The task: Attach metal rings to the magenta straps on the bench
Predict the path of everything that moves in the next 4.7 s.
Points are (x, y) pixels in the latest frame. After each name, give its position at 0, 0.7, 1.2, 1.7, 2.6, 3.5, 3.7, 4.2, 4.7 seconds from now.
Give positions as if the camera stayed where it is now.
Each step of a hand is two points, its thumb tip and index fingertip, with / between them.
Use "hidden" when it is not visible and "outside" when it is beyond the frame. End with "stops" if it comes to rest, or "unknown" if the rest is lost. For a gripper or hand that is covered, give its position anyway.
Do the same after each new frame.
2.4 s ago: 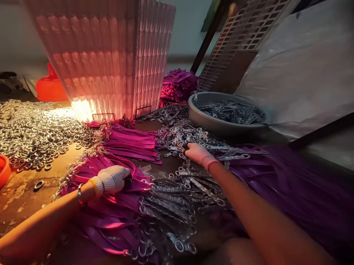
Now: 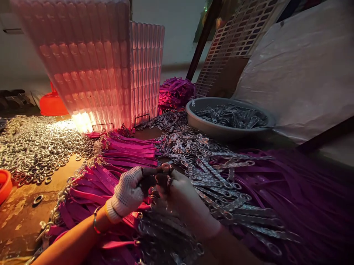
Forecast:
bunch of metal rings: (142, 194) (140, 195) (137, 195) (137, 199) (127, 175) (121, 196) (119, 202) (123, 207) (126, 211)
magenta strap with silver strip: hidden hidden hidden hidden hidden (130, 201) (131, 196) (138, 192) (136, 193)
small metal link: (156, 179) (153, 176) (155, 178) (154, 186) hidden hidden hidden hidden hidden
left hand: (155, 180)/(158, 173) (152, 175)/(154, 180) (154, 179)/(152, 186) (156, 188)/(154, 195) (133, 167)/(136, 165) (133, 189)/(139, 184) (131, 184)/(131, 191) (139, 194)/(137, 201) (142, 198)/(142, 202)
right hand: (159, 175)/(162, 174) (161, 183)/(146, 169) (165, 184)/(149, 174) (160, 191)/(162, 196) (161, 169)/(158, 170) (138, 193)/(132, 192) (145, 196)/(137, 194) (153, 200)/(147, 202) (153, 201)/(149, 199)

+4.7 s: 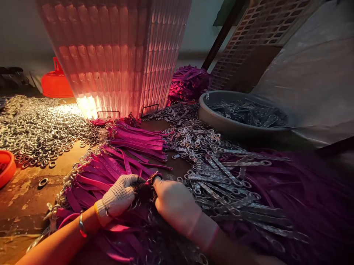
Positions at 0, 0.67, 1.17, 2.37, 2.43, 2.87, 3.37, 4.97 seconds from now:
bunch of metal rings: (134, 201) (135, 196) (129, 184) (132, 186) (133, 186) hidden hidden hidden
magenta strap with silver strip: (144, 184) (153, 185) (151, 179) hidden hidden hidden hidden hidden
small metal link: hidden hidden (195, 159) (147, 181) (149, 176) (151, 175) (173, 171) (195, 154)
left hand: (152, 189)/(150, 193) (151, 183)/(150, 185) (137, 169)/(140, 166) (141, 174)/(144, 172) (139, 171)/(144, 170) (153, 175)/(149, 182) unknown
right hand: (161, 193)/(156, 190) (166, 195)/(164, 195) (197, 165)/(197, 167) (151, 187)/(139, 180) (153, 183)/(140, 173) (160, 181)/(150, 171) (181, 181)/(182, 179) (199, 161)/(199, 169)

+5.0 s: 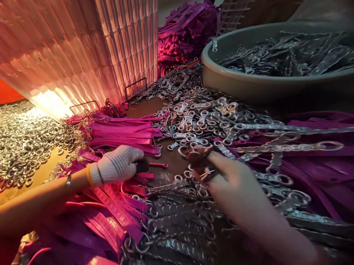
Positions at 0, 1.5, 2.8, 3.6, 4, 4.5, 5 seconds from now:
bunch of metal rings: hidden hidden hidden (94, 233) (101, 213) (105, 208) (105, 212)
magenta strap with silver strip: (138, 188) (120, 201) (107, 214) hidden hidden hidden hidden
small metal link: (185, 152) (131, 192) hidden hidden hidden hidden hidden
small metal link: hidden hidden hidden (116, 195) (130, 182) (135, 184) (134, 184)
right hand: (192, 164)/(193, 176) (145, 205)/(138, 203) (189, 201)/(182, 193) (123, 209)/(110, 193) (121, 195)/(125, 177) (124, 194)/(131, 176) (134, 197)/(125, 176)

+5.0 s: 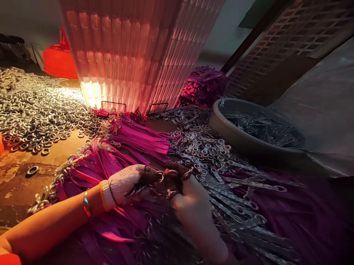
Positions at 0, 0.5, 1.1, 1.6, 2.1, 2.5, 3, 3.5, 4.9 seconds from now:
bunch of metal rings: (138, 189) (140, 190) (140, 190) (141, 190) (138, 185) (136, 182) (136, 186) hidden hidden
small metal link: (170, 174) (171, 176) (169, 174) (173, 177) (185, 164) (167, 168) (163, 169) (153, 173) (169, 211)
left hand: (161, 182)/(163, 183) (163, 177)/(161, 182) (154, 176)/(160, 173) (165, 177)/(165, 179) (161, 187)/(170, 170) (149, 168)/(153, 172) (157, 168)/(149, 177) (146, 177)/(146, 180) unknown
right hand: (167, 183)/(163, 166) (170, 183)/(166, 169) (162, 179)/(159, 171) (164, 181)/(163, 172) (171, 168)/(172, 166) (159, 173)/(155, 165) (171, 181)/(158, 165) (166, 181)/(155, 177) (174, 209)/(161, 199)

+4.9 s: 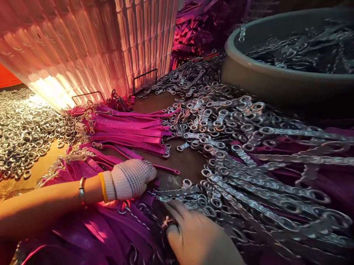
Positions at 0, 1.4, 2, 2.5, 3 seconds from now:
magenta strap with silver strip: hidden (108, 212) (120, 207) (113, 194) (132, 205)
small metal link: (168, 222) (119, 206) hidden hidden hidden
right hand: (173, 219)/(158, 205) (140, 220)/(128, 210) (146, 218)/(137, 209) (149, 217)/(144, 206) (224, 171)/(214, 169)

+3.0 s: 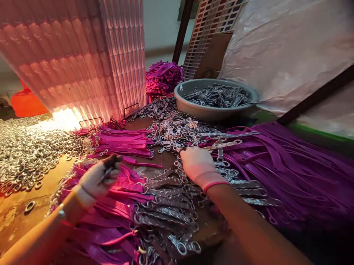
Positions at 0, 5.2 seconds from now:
bunch of metal rings: (110, 174) (124, 192)
small metal link: (180, 151) (144, 171)
left hand: (121, 160)/(124, 161) (141, 178)/(140, 182)
right hand: (185, 158)/(182, 160) (146, 177)/(143, 170)

